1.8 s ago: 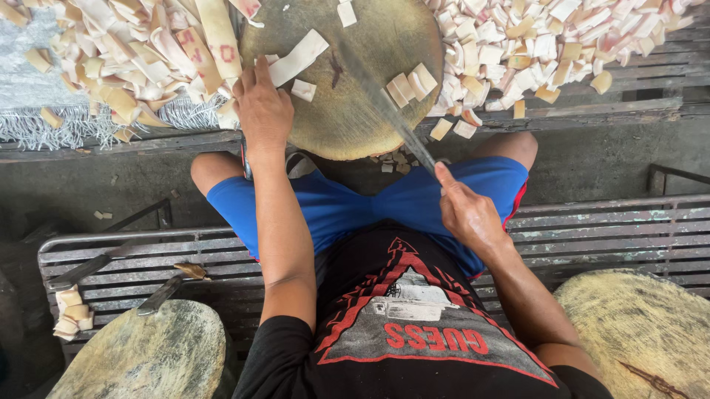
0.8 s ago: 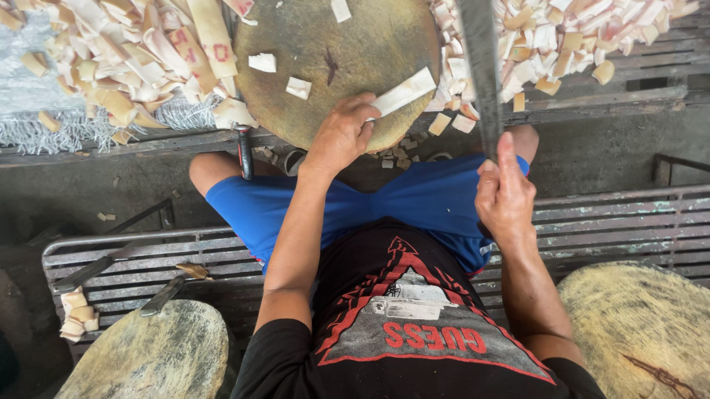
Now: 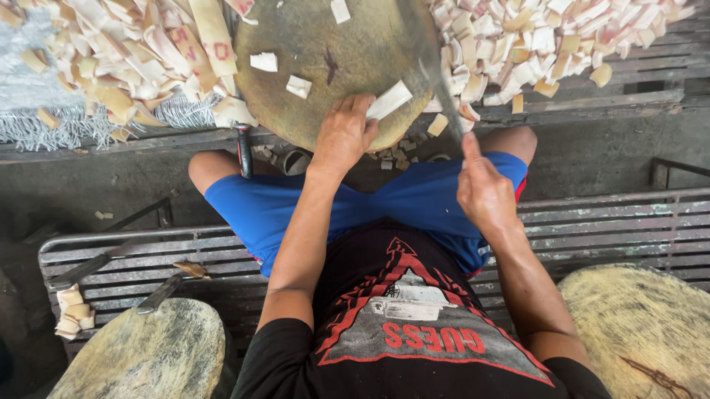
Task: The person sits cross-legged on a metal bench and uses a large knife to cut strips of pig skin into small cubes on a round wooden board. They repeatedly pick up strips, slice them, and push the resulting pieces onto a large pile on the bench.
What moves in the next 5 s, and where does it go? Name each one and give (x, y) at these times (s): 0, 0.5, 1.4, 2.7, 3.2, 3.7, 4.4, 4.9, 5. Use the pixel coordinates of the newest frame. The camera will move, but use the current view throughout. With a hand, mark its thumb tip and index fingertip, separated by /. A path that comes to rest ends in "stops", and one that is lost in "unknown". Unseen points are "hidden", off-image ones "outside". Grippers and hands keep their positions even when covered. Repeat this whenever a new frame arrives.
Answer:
large knife: (434, 72) (442, 75) (405, 91) (410, 72) (377, 50) (365, 49) (410, 78) (401, 91) (416, 76)
wide pig skin strip with red stamp: hidden hidden hidden hidden hidden hidden (291, 95) (261, 120) (274, 107)
long pinkish pig skin strip: hidden hidden hidden hidden hidden hidden (301, 65) (317, 67) (317, 67)
left hand: (371, 123)/(368, 100) (376, 118)/(370, 101) (359, 120)/(348, 104) outside outside unknown
right hand: (469, 168)/(471, 134) (467, 173)/(477, 144) (448, 191)/(451, 157) (436, 160)/(442, 124) (398, 126)/(403, 89) (387, 114)/(390, 75) (424, 150)/(431, 113) (443, 169)/(444, 135) (453, 161)/(455, 129)

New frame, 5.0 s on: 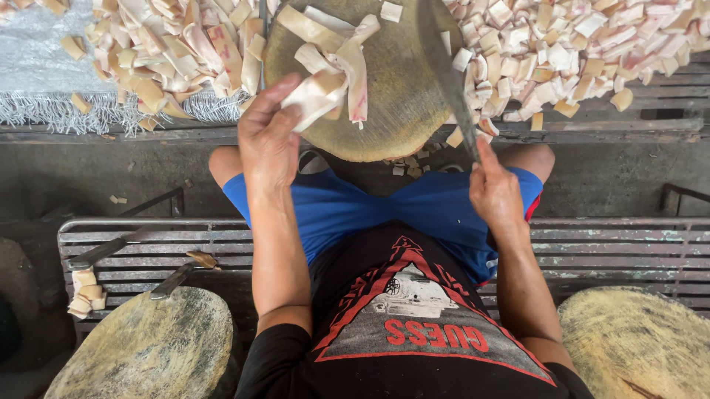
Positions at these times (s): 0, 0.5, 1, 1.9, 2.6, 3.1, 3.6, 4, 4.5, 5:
large knife: (450, 80) (484, 88) (471, 88) (466, 99) (491, 78) (500, 79) (496, 78) (441, 87) (431, 102) (450, 104)
wide pig skin strip with red stamp: (315, 98) (417, 114) (411, 121) (427, 103) (425, 107) (425, 106) (431, 96) (424, 103) (419, 104) hidden
curved white pig skin strip: (330, 20) (330, 20) (409, 62) (384, 28) (384, 28) (384, 28) (384, 28) (384, 28) (384, 28) (391, 21)
left hand: (301, 109)/(296, 81) (391, 130)/(387, 101) (397, 68)/(390, 59) (404, 124)/(396, 98) (401, 110)/(402, 103) (406, 105)/(406, 99) (410, 100)/(412, 95) (414, 97)/(416, 96) (391, 88)/(388, 75) (379, 55)/(368, 21)
right hand: (478, 166)/(484, 135) (493, 172)/(510, 137) (487, 174)/(498, 139) (492, 177)/(500, 146) (502, 174)/(519, 143) (502, 177)/(522, 148) (506, 174)/(523, 144) (484, 184)/(487, 151) (475, 195)/(477, 158) (483, 194)/(490, 162)

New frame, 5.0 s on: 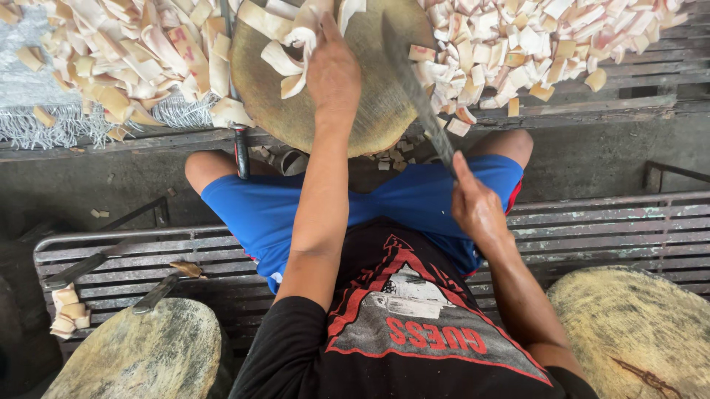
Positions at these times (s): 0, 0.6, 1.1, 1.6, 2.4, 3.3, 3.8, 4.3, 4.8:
large knife: (416, 94) (463, 71) (430, 78) (437, 65) (397, 94) (430, 89) (460, 69) (445, 75) (363, 94)
curved white pig skin strip: (347, 13) (398, 97) (392, 102) (390, 98) (381, 108) hidden hidden hidden hidden
long pinkish pig skin strip: (306, 28) (306, 28) (306, 28) (306, 28) (306, 28) (294, 16) (396, 84) (378, 71) (340, 99)
straight tan pig skin strip: (264, 21) (264, 21) (264, 21) (264, 21) (264, 21) (263, 13) (389, 50) (390, 46) (366, 57)
left hand: (341, 49)/(325, 15) (379, 104)/(381, 91) (372, 117)/(370, 98) (377, 118)/(377, 92) (357, 105)/(342, 79) (296, 30)/(300, 4) (366, 123)/(377, 98) (386, 90)/(376, 69) (340, 101)/(326, 88)
right hand: (457, 183)/(461, 150) (479, 159)/(491, 124) (463, 174)/(468, 141) (468, 168)/(473, 133) (444, 185)/(445, 151) (469, 181)/(475, 147) (479, 156)/(487, 124) (469, 164)/(476, 130) (441, 176)/(427, 141)

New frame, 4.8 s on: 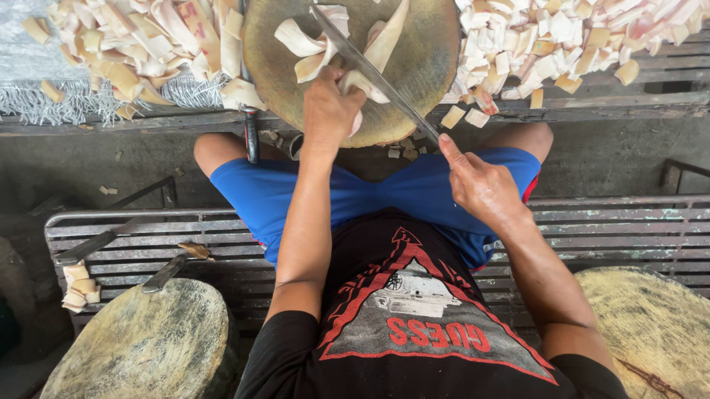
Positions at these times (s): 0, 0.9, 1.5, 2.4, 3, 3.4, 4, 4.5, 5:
large knife: (379, 81) (481, 64) (429, 67) (418, 62) (415, 75) (386, 96) (403, 89) (482, 79) (496, 79)
long pinkish pig skin strip: (362, 85) (374, 69) (390, 97) (333, 71) (384, 80) (393, 87) (381, 70) (376, 80) (335, 93)
straight tan pig skin strip: (385, 42) (422, 30) (439, 27) (439, 27) (439, 27) (439, 27) (439, 27) (439, 27) (445, 13)
white pig skin strip with flared end: hidden hidden hidden hidden hidden (361, 94) (328, 55) (302, 27) (286, 31)
left hand: (355, 88)/(341, 73) (405, 100)/(416, 89) (380, 87)/(377, 63) (332, 86)/(317, 79) (363, 99)/(325, 71) (363, 94)/(350, 75) (327, 65)/(328, 30) (373, 68)/(353, 47) (429, 50)/(413, 2)
right hand: (456, 171)/(444, 133) (496, 156)/(504, 118) (472, 161)/(475, 126) (479, 146)/(471, 111) (453, 176)/(458, 139) (433, 187)/(430, 150) (442, 175)/(445, 140) (483, 166)/(500, 133) (488, 167)/(508, 135)

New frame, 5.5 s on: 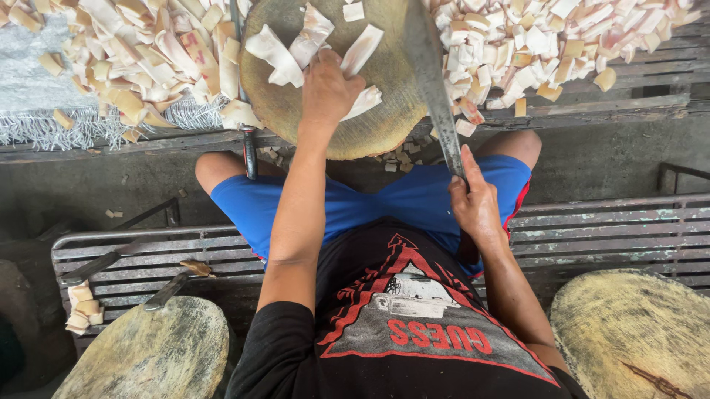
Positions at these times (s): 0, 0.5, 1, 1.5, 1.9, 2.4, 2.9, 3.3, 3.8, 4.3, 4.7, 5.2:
large knife: (435, 94) (456, 85) (482, 64) (445, 82) (464, 63) (448, 74) (409, 76) (406, 89) (403, 109) (522, 75) (478, 77) (491, 74)
long pinkish pig skin strip: (359, 102) (359, 102) (359, 102) (359, 102) (359, 102) (359, 102) (359, 102) (345, 97) (345, 107) (400, 103) (394, 111) (386, 116)
straight tan pig skin strip: (361, 51) (413, 77) (414, 87) (417, 85) (419, 83) (409, 88) (406, 90) (397, 97) hidden hidden hidden hidden
left hand: (356, 78)/(337, 64) (394, 103)/(392, 78) (390, 112)/(391, 89) (398, 106)/(400, 84) (407, 105)/(406, 81) (397, 111)/(394, 88) (397, 111)/(392, 91) (378, 125)/(363, 79) (342, 137)/(333, 113) (392, 125)/(383, 98) (369, 118)/(363, 115) (370, 121)/(365, 120)
right hand: (459, 179)/(468, 145) (470, 171)/(482, 135) (488, 157)/(504, 130) (472, 150)/(480, 118) (478, 148)/(492, 119) (470, 153)/(482, 126) (455, 167)/(450, 130) (457, 172)/(459, 140) (451, 190)/(450, 158) (500, 171)/(512, 145) (486, 170)/(502, 141) (481, 174)/(498, 147)

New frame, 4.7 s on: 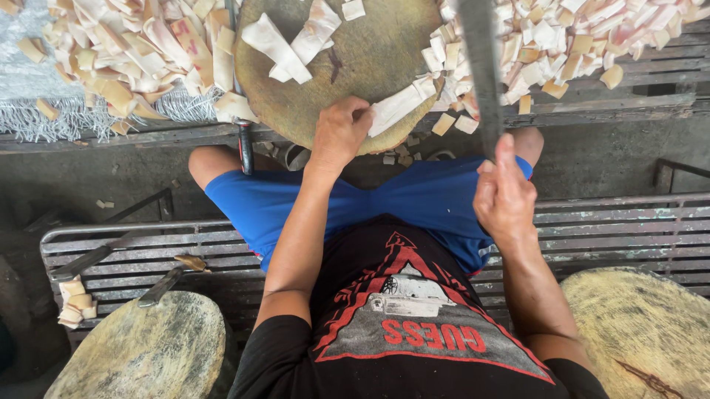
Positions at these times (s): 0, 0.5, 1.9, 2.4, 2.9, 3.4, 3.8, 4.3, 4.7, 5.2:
large knife: (484, 72) (498, 70) (402, 91) (467, 49) (484, 66) (458, 63) (467, 64) (407, 80) (405, 86) (388, 123)
long pinkish pig skin strip: (399, 106) (390, 111) (380, 108) hidden hidden hidden hidden hidden hidden hidden
white pig skin strip with flared end: (276, 48) (276, 48) (270, 47) (267, 44) (418, 85) (406, 91) (403, 94) (395, 99) (390, 103) (391, 94)
left hand: (370, 113)/(365, 109) (372, 116)/(366, 114) (318, 80)/(282, 61) (281, 63)/(259, 41) (389, 108)/(400, 89) (370, 124)/(378, 109) (364, 123)/(376, 112) (365, 122)/(376, 109) (367, 121)/(377, 111) (308, 80)/(282, 43)
right hand: (489, 168)/(507, 138) (485, 171)/(503, 145) (446, 195)/(451, 162) (487, 138)/(497, 105) (491, 155)/(505, 121) (483, 162)/(494, 137) (483, 169)/(493, 139) (461, 177)/(463, 144) (455, 187)/(457, 156) (453, 199)/(446, 168)

